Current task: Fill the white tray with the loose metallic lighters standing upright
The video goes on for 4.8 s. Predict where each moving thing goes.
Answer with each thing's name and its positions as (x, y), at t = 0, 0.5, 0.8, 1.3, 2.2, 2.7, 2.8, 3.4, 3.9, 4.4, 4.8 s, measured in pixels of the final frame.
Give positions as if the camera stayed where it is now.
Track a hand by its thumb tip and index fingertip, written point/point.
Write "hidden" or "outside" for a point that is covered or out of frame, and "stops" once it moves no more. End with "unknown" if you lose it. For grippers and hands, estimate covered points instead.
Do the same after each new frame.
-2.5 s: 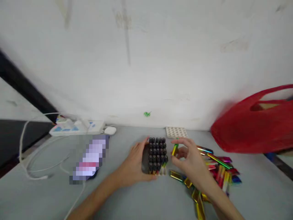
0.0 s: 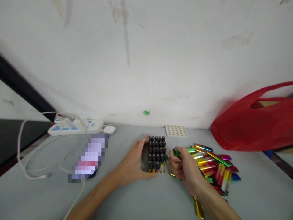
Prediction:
green-gold metallic lighter: (176, 153) (176, 153) (176, 153) (176, 153) (162, 164) stops
blue-gold metallic lighter: (173, 174) (173, 174) (173, 174) (173, 174) (173, 174) (173, 174) (173, 174) (175, 174) (176, 159) (178, 143) (174, 145)
right hand: (172, 147)/(179, 162) (173, 143)/(178, 161) (172, 146)/(178, 162) (173, 142)/(173, 160) (165, 168)/(161, 164) (165, 165)/(159, 158) (167, 158)/(164, 156) (174, 177)/(175, 169) (172, 151)/(179, 158) (180, 137)/(183, 145) (176, 145)/(173, 144)

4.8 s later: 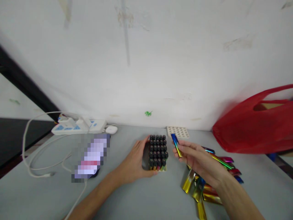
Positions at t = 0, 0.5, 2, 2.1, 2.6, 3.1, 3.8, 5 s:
blue-gold metallic lighter: (177, 145) (183, 148) (178, 154) (179, 154) (178, 153) (178, 154) (178, 155) (178, 152)
right hand: (177, 146)/(175, 145) (179, 151)/(181, 157) (174, 146)/(180, 162) (174, 145)/(181, 161) (176, 141)/(179, 160) (174, 143)/(180, 163) (174, 147)/(180, 164) (178, 141)/(172, 153)

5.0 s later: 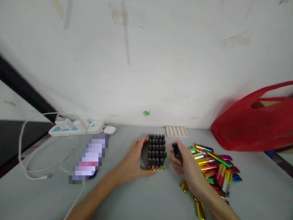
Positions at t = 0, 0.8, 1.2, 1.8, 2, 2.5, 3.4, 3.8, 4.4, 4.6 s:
white tray filled with lighters: (157, 153) (157, 153) (157, 152) (157, 153) (157, 153) (157, 153) (156, 141) (156, 134) (153, 131) (153, 131)
blue-gold metallic lighter: (177, 152) (170, 164) (168, 163) (165, 164) (165, 164) (165, 164) hidden hidden hidden hidden
left hand: (155, 173)/(151, 135) (155, 173)/(150, 135) (156, 173)/(150, 135) (155, 173)/(151, 135) (155, 173)/(150, 135) (156, 173)/(150, 133) (153, 155)/(144, 129) (153, 147)/(144, 128) (149, 144)/(144, 127) (149, 144)/(144, 127)
right hand: (176, 140)/(171, 152) (173, 165)/(167, 161) (174, 168)/(165, 163) (171, 158)/(166, 154) (174, 148)/(170, 146) (180, 142)/(177, 139) (173, 147)/(170, 137) (163, 157)/(168, 134) (158, 153)/(162, 131) (157, 152)/(161, 130)

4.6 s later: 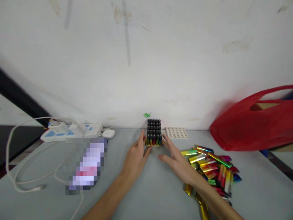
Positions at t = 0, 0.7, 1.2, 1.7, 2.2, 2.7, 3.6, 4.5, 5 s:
white plastic grid tray: (177, 133) (177, 133) (175, 134) (178, 143) (157, 176) (158, 177) (160, 177) (159, 178) (159, 179)
green-gold metallic lighter: (189, 153) (189, 153) (189, 153) (189, 153) (189, 153) (189, 152) (181, 157) (185, 155) (182, 153)
left hand: (150, 147)/(145, 130) (148, 147)/(144, 130) (148, 148)/(144, 130) (137, 147)/(137, 136) (148, 151)/(146, 155) (156, 163)/(150, 162) (157, 171)/(160, 160) (159, 169)/(165, 161) (160, 169)/(165, 162)
right hand: (159, 155)/(162, 132) (172, 143)/(168, 136) (175, 139)/(173, 137) (178, 151)/(176, 148) (154, 192)/(154, 184) (182, 151)/(183, 149) (171, 157)/(175, 158) (179, 144)/(180, 157) (176, 147)/(174, 155)

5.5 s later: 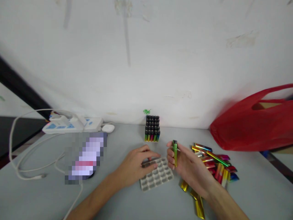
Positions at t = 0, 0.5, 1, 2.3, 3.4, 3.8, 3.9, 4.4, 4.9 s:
green-gold metallic lighter: (175, 153) (170, 159) (170, 155) (176, 154) stops
left hand: (157, 165)/(161, 159) (156, 165)/(160, 161) (156, 165)/(159, 162) (154, 165)/(160, 149) (157, 167)/(160, 153) stops
right hand: (177, 142)/(168, 146) (171, 148)/(164, 152) (171, 148)/(164, 155) (176, 143)/(176, 164) (178, 143)/(181, 164) (174, 148)/(180, 165) (174, 148)/(180, 165) (174, 148)/(180, 165) (174, 145)/(180, 164)

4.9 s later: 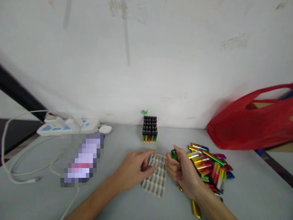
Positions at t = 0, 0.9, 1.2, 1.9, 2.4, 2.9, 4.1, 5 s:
green-gold metallic lighter: (174, 155) (173, 153) (166, 154) (154, 158) (152, 157) stops
gold-silver metallic lighter: (193, 155) (193, 155) (193, 155) (193, 155) hidden hidden (172, 156) (170, 160)
left hand: (154, 168)/(157, 155) (154, 169)/(157, 156) (155, 168)/(156, 157) (157, 168)/(156, 160) (157, 169)/(152, 164) (157, 168)/(150, 165) (155, 164)/(152, 161) (155, 164)/(149, 163)
right hand: (171, 146)/(177, 164) (172, 143)/(168, 156) (166, 150)/(160, 148) (156, 159)/(156, 148) (171, 151)/(168, 149) (182, 151)/(194, 148) (164, 154)/(167, 159) (167, 147)/(165, 160)

